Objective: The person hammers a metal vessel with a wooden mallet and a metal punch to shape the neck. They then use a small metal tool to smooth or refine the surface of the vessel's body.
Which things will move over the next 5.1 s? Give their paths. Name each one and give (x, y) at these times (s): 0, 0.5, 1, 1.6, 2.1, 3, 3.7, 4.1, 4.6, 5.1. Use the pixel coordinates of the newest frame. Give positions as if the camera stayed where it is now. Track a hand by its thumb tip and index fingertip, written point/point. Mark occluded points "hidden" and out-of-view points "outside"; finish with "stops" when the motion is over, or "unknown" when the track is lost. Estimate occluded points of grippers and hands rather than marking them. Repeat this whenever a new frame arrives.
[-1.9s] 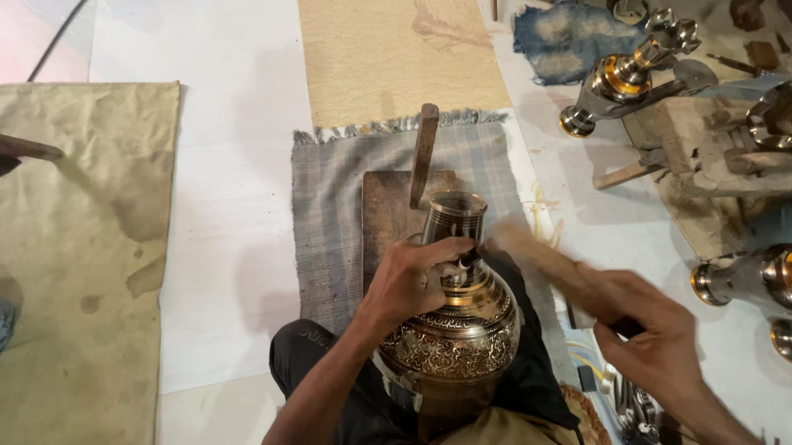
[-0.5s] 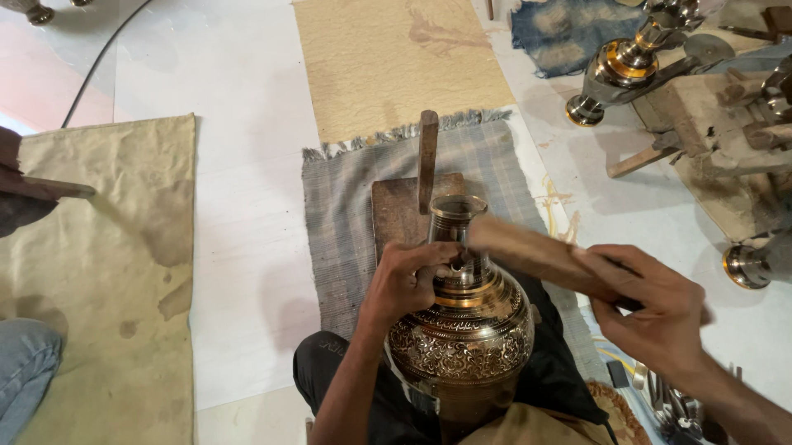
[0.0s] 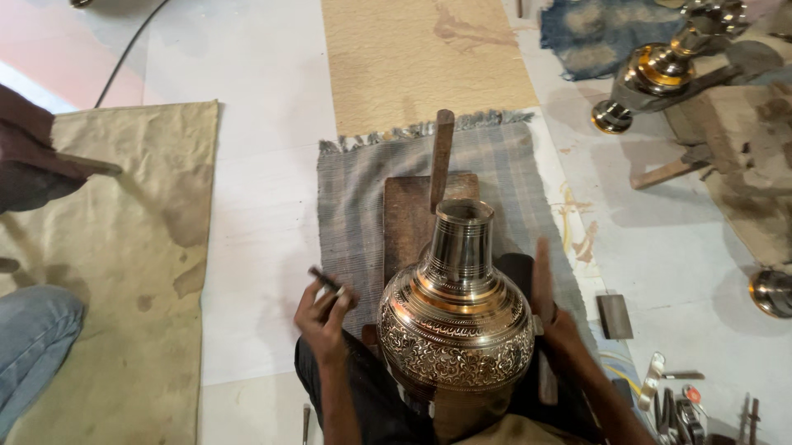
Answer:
flat wooden mallet: (544, 319) (521, 304) (519, 299) (512, 307) (507, 279) (481, 232) (482, 243) (469, 240) (479, 240) (484, 213)
small dark metal punch: (329, 283) (297, 338) (272, 381) (457, 227) (462, 246) (448, 256) hidden hidden (447, 267) (455, 255)
engraved brass vase: (457, 315) (457, 315) (457, 315) (457, 312) (444, 315) (442, 314) (435, 325) (438, 327) (439, 326) (438, 320)
left hand: (346, 295)/(336, 279) (303, 344)/(301, 335) (274, 377)/(286, 369) (462, 248)/(461, 216) (430, 269)/(455, 234) (433, 279)/(452, 238) (425, 279)/(447, 257) (434, 282)/(454, 249) (428, 280)/(455, 251) (422, 281)/(446, 246)
right hand: (522, 309)/(521, 304) (506, 306)/(508, 301) (506, 302)/(501, 297) (507, 356)/(511, 337) (526, 332)/(532, 311) (551, 272)/(545, 242) (544, 288)/(541, 257) (547, 279)/(543, 249) (543, 285)/(537, 246) (548, 267)/(546, 244)

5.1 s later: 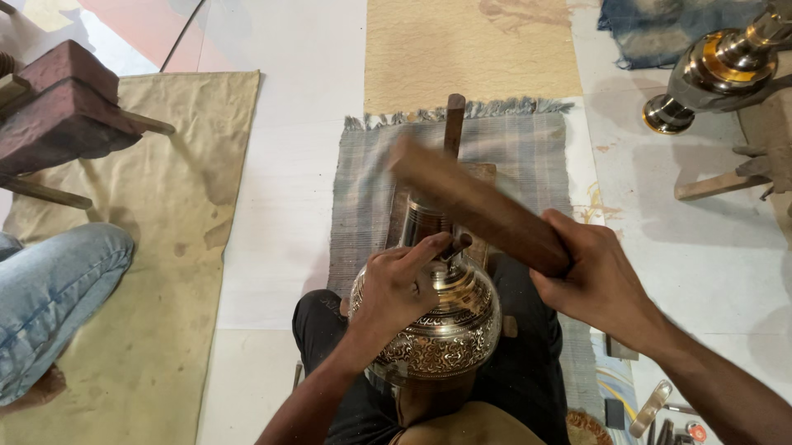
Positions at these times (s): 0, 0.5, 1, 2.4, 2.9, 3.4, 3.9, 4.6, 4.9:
flat wooden mallet: (483, 209) (485, 235) (475, 215) (528, 159) (468, 217) (460, 217) (446, 222) (591, 304) (601, 280)
small dark metal punch: (454, 247) (443, 262) (447, 249) (456, 247) (441, 250) (447, 250) (443, 251) (415, 215) (459, 228)
left hand: (418, 266)/(444, 237) (427, 262)/(449, 244) (418, 260)/(444, 234) (429, 246)/(454, 235) (441, 263)/(441, 237) (423, 250)/(448, 237) (428, 251)/(445, 238) (426, 240)/(423, 211) (438, 246)/(449, 216)
right hand: (539, 276)/(543, 252) (536, 282)/(537, 252) (537, 273)/(537, 241) (523, 257)/(532, 247) (552, 244)/(538, 218) (528, 254)/(522, 230) (522, 254)/(511, 225) (556, 332)/(565, 321) (559, 328)/(570, 303)

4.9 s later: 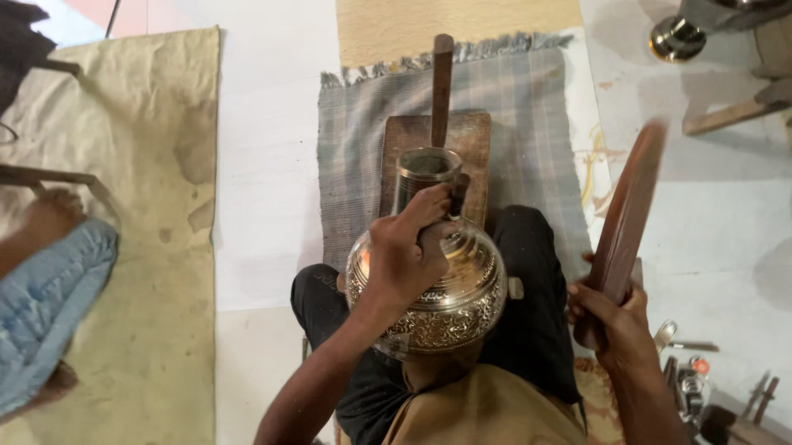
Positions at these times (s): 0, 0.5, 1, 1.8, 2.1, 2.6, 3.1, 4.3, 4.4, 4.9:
flat wooden mallet: (621, 235) (504, 195) (464, 206) (468, 189) (476, 161) (471, 170) (466, 174) (451, 200) (453, 188) (458, 194)
small dark metal punch: (457, 198) (462, 216) (456, 217) (447, 220) (454, 211) (450, 213) (446, 215) hidden hidden hidden
left hand: (436, 220)/(445, 186) (429, 241)/(453, 201) (425, 240)/(442, 208) (425, 243)/(448, 202) (425, 234)/(449, 200) (422, 235)/(445, 203) (419, 232)/(441, 201) (411, 242)/(432, 200) (412, 235)/(434, 195) (412, 242)/(431, 206)
right hand: (575, 290)/(587, 261) (544, 279)/(553, 240) (556, 277)/(549, 237) (554, 262)/(548, 228) (547, 262)/(546, 232) (547, 253)/(550, 234) (552, 254)/(552, 229) (557, 265)/(540, 223) (540, 257)/(529, 229) (548, 263)/(542, 229)

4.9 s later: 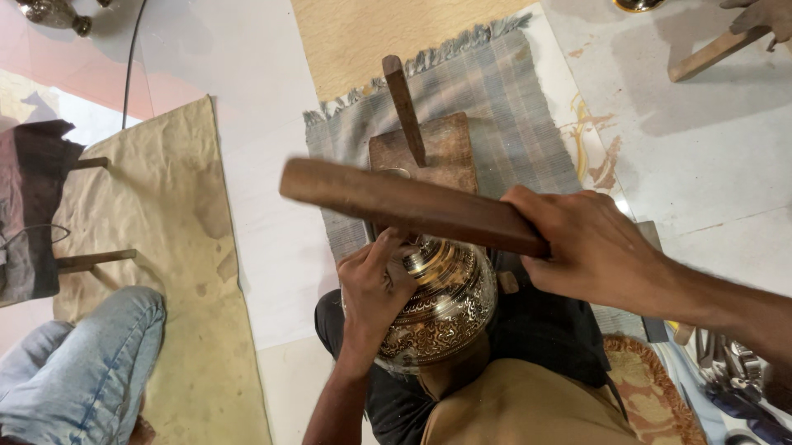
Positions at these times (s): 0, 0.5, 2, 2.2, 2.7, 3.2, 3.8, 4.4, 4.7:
flat wooden mallet: (418, 209) (417, 218) (420, 195) (424, 191) (432, 202) (440, 218) (438, 206) (543, 224) (557, 209)
small dark metal punch: hidden hidden (417, 236) (421, 234) (421, 236) (412, 247) (418, 238) (386, 233) (416, 226)
left hand: (396, 260)/(400, 224) (400, 265)/(404, 229) (394, 261)/(405, 224) (395, 257)/(409, 225) (392, 258)/(410, 225) (396, 253)/(413, 231) (393, 248)/(415, 225) (395, 246)/(387, 224) (399, 236)/(412, 217)
right hand: (522, 256)/(508, 222) (529, 256)/(510, 212) (516, 259)/(513, 231) (512, 259)/(517, 237) (526, 256)/(527, 221) (536, 267)/(525, 226) (521, 274)/(515, 239) (518, 289)/(531, 266) (537, 310)/(543, 274)

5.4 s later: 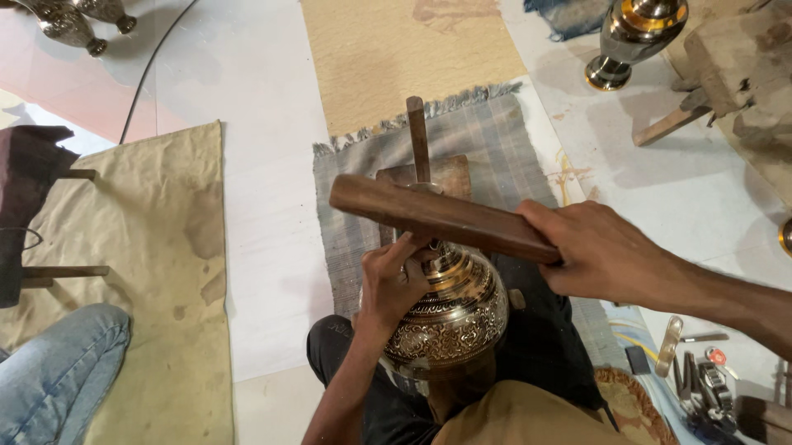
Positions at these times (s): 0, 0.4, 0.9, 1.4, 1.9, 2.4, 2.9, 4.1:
flat wooden mallet: (448, 220) (449, 216) (451, 212) (462, 193) (453, 216) (465, 194) (452, 204) (467, 190)
small dark metal punch: (431, 245) (433, 244) (437, 241) (445, 236) (433, 244) (437, 227) (431, 235) (445, 229)
engraved brass vase: (436, 302) (436, 302) (437, 304) (435, 304) (433, 304) (432, 301) (422, 300) (419, 302)
right hand: (546, 270)/(515, 227) (544, 266)/(514, 217) (538, 265)/(523, 224) (530, 250)/(528, 228) (541, 268)/(523, 225) (520, 260)/(523, 229) (541, 251)/(528, 216) (519, 247)/(524, 220)

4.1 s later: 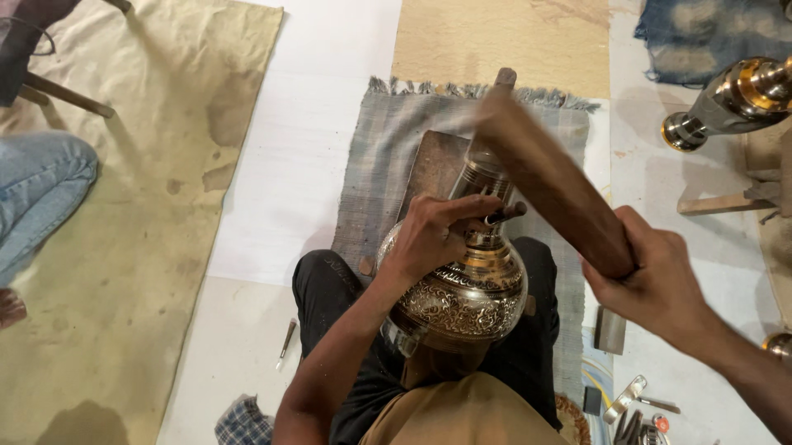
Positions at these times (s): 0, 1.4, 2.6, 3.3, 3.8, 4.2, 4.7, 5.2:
flat wooden mallet: (556, 185) (582, 229) (499, 207) (507, 199) (522, 173) (516, 203) (508, 198) (496, 205)
small dark metal punch: (504, 215) (466, 190) (474, 229) (481, 227) (491, 223) (475, 224) (472, 227) (470, 232)
left hand: (470, 218)/(495, 203) (469, 212)/(474, 192) (463, 224)/(481, 216) (459, 226)/(482, 211) (470, 224)/(488, 214) (462, 222)/(479, 211) (449, 227)/(478, 202) (454, 227)/(475, 222)
right hand: (584, 261)/(602, 237) (534, 301)/(548, 287) (595, 299)/(597, 250) (606, 298)/(599, 247) (594, 287)/(602, 240) (621, 303)/(614, 254) (598, 286)/(598, 236) (598, 284)/(593, 230)

